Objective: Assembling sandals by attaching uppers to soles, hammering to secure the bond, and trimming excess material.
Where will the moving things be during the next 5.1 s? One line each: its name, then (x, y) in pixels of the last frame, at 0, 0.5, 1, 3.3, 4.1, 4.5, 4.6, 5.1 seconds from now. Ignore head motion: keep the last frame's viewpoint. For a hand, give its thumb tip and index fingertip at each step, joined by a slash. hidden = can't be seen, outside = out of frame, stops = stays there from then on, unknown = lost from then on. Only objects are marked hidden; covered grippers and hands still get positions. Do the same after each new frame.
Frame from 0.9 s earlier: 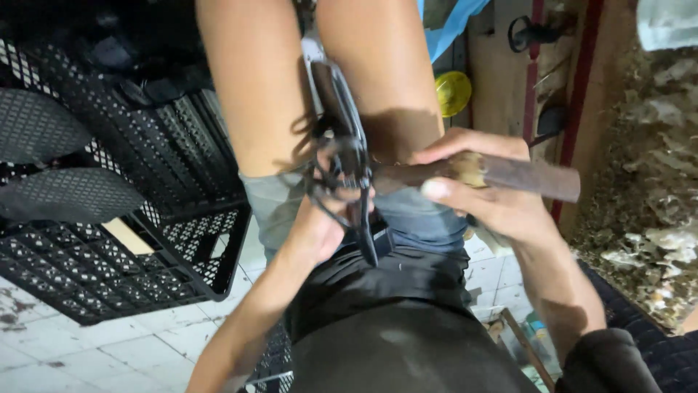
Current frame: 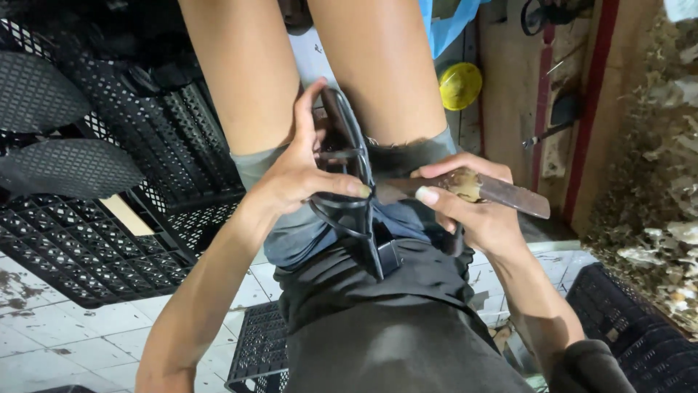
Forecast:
black strappy heeled sandal: (349, 175) (349, 182) (348, 176) (363, 128) stops
hammer with rusty bar head: (467, 189) (449, 194) (451, 192) hidden outside stops
left hand: (361, 189)/(323, 82) (358, 182)/(329, 72) (362, 177)/(324, 64) unknown
right hand: (422, 192)/(424, 177) (395, 188)/(402, 178) (404, 182)/(412, 170) unknown

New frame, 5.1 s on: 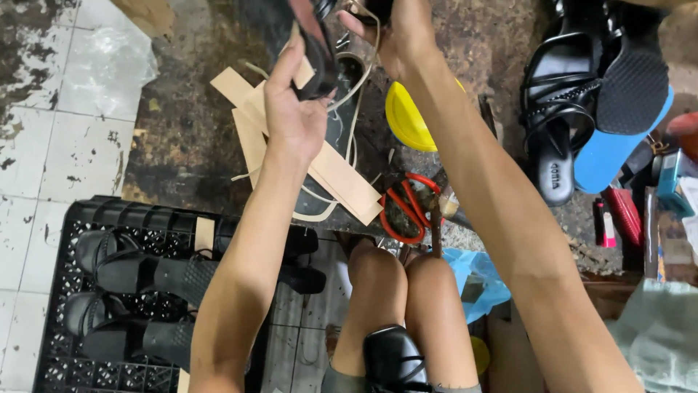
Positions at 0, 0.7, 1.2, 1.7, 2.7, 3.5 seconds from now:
black sandal on reddish last: (292, 33) (278, 87) (309, 104) (314, 112) (312, 106) (304, 123)
black sandal with tan heel patch: (373, 9) (366, 73) (382, 112) (384, 121) (378, 131) (415, 124)
thin beige trimming strip: (369, 63) (381, 192) (407, 192) (386, 212) (422, 246) (417, 248)
left hand: (305, 46)/(315, 39) (291, 118)/(301, 114) (337, 131)/(335, 104) (340, 129)/(343, 105) (334, 125)/(341, 101) (319, 172)/(330, 169)
right hand: outside (382, 100)/(369, 124) (403, 189)/(417, 186) (383, 215)/(372, 196) (471, 172)/(558, 160) (443, 178)/(446, 153)

